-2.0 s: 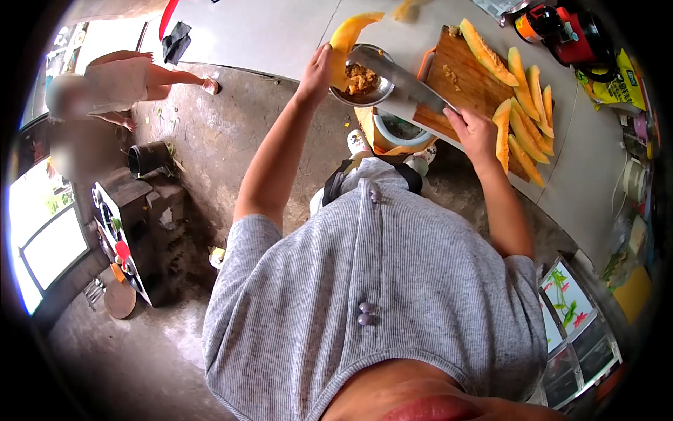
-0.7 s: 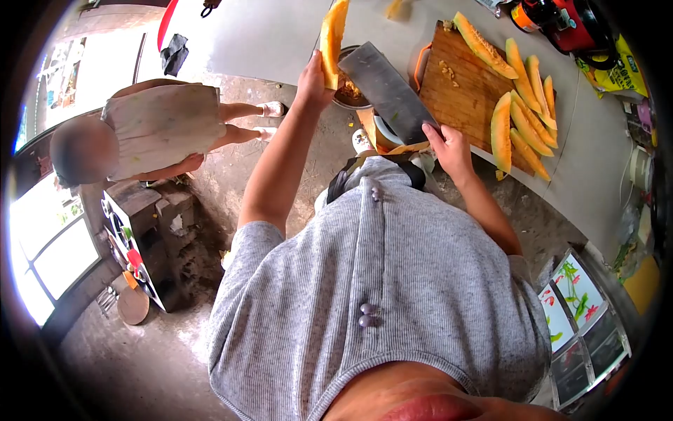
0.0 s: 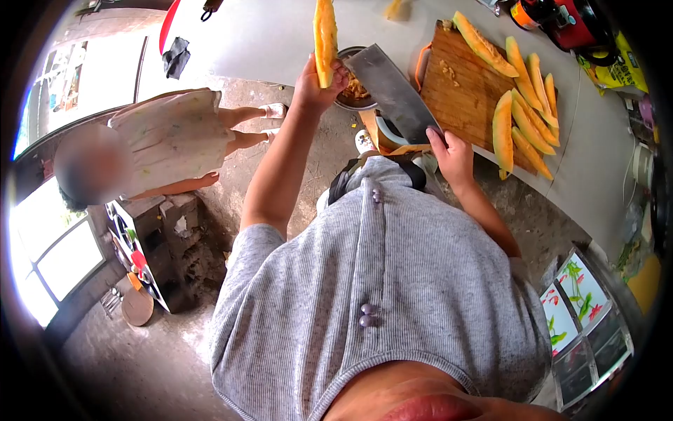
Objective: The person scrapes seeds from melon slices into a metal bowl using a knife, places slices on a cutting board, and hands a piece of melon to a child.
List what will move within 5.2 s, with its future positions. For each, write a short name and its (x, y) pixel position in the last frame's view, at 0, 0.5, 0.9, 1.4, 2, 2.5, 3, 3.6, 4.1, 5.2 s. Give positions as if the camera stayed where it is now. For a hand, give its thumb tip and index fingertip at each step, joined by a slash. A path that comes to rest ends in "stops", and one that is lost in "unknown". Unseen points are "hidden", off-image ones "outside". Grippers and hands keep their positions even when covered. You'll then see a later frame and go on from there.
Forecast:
steel cleaver: (391, 93) (376, 88) (395, 82) (379, 87) (391, 83) (389, 100) (399, 93) (396, 88) (391, 98) (532, 145)
blunt-ended melon slice: (325, 38) (330, 61) (330, 62) (331, 62) (332, 61) (342, 55) (340, 52) (341, 51) (329, 60) (484, 103)
left hand: (315, 53)/(332, 54) (325, 79)/(330, 87) (322, 82)/(327, 85) unknown
right hand: (430, 133)/(439, 142) (417, 121)/(424, 125) (420, 119)/(430, 135) (410, 124)/(423, 140) (414, 117)/(423, 138) (430, 133)/(442, 143) (436, 127)/(445, 132) (426, 127)/(435, 134) (422, 130)/(432, 141) (525, 185)/(516, 201)

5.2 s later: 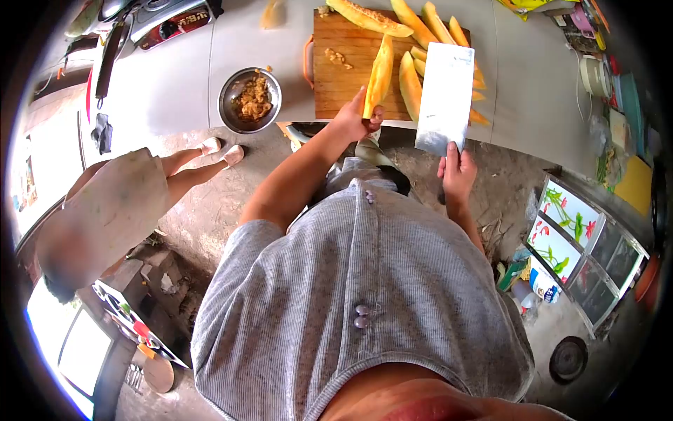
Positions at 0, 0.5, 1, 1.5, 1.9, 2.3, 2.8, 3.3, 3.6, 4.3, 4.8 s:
steel cleaver: (446, 99) (423, 89) (371, 106) (347, 91) (308, 95) (271, 98) (276, 105) (305, 91) (348, 74) (450, 68) (440, 59)
left hand: (363, 86)/(381, 96) (369, 102)/(387, 127) (331, 55)/(324, 37) (353, 65)/(331, 41) (295, 81)/(267, 55) (239, 98)/(241, 85) (246, 101)/(243, 96) (253, 110)/(253, 107) (269, 95)/(262, 97) (332, 6)/(322, 15) (339, 22)/(350, 30)
right hand: (451, 144)/(447, 163) (440, 137)/(438, 151) (373, 148)/(374, 160) (350, 119)/(354, 134) (323, 135)/(332, 143) (305, 139)/(318, 145) (304, 155)/(318, 158) (341, 139)/(355, 149) (382, 126)/(393, 135) (463, 119)/(464, 134) (458, 106)/(458, 117)

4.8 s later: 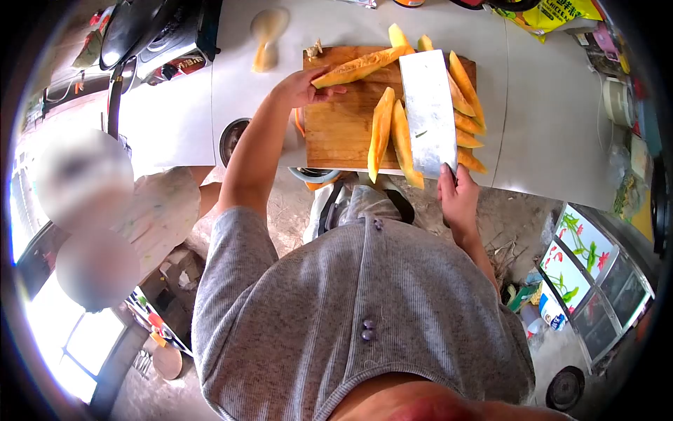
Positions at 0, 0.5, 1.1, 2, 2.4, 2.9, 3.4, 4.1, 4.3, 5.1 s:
steel cleaver: (429, 112) (412, 115) (279, 131) (257, 150) (251, 171) (243, 153) (242, 167) (264, 127) (259, 129) (230, 169)
long pointed melon slice: (361, 66) (362, 70) (225, 155) (214, 159) (216, 149) (213, 157) (213, 156) (223, 161) (217, 160) (214, 155)
left hand: (326, 67)/(339, 75) (334, 81)/(341, 86) (218, 175)/(228, 171) (208, 176)/(218, 174) (209, 170)/(217, 166) (203, 174)/(208, 164) (205, 174)/(211, 163) (214, 179)/(223, 172) (215, 180)/(226, 172) (214, 171)/(209, 159)
right hand: (444, 167)/(444, 178) (423, 173)/(425, 185) (318, 170)/(329, 166) (295, 174)/(311, 176) (295, 190)/(309, 191) (283, 181)/(299, 182) (283, 201)/(298, 198) (297, 161)/(311, 166) (292, 163)/(305, 163) (274, 191)/(282, 184)

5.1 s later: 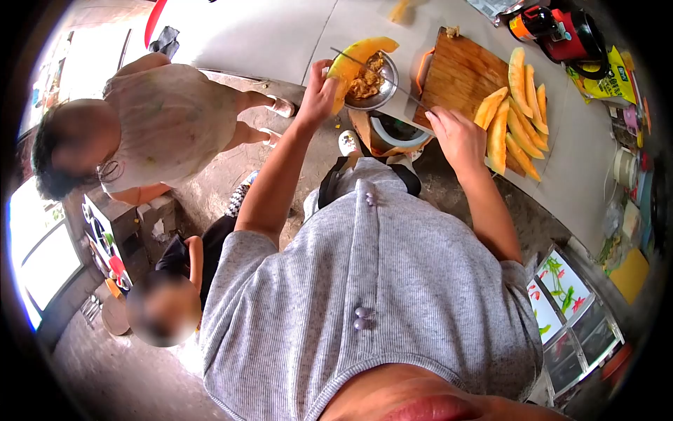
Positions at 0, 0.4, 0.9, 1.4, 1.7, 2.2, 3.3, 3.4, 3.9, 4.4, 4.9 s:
steel cleaver: (381, 77) (398, 64) (407, 100) (405, 72) (391, 84) (402, 69) (403, 70) (399, 71) (382, 95) (407, 71) (409, 90)
left hand: (335, 77)/(332, 63) (334, 76)/(330, 62) (331, 74)/(331, 60) (333, 82)/(347, 82) (332, 73)/(342, 77) (331, 70)/(340, 75) (330, 71)/(341, 75) (329, 71)/(340, 78) (326, 71)/(337, 76) (323, 75)/(337, 78) (321, 76)/(337, 78)
right hand: (430, 117)/(437, 115) (442, 107)/(450, 110) (439, 133)/(445, 132) (432, 111)/(439, 119) (423, 118)/(431, 118) (434, 108)/(448, 120) (435, 110)/(445, 118) (434, 110)/(442, 115) (425, 124)/(432, 123) (438, 114)/(449, 120) (439, 124)/(451, 132)

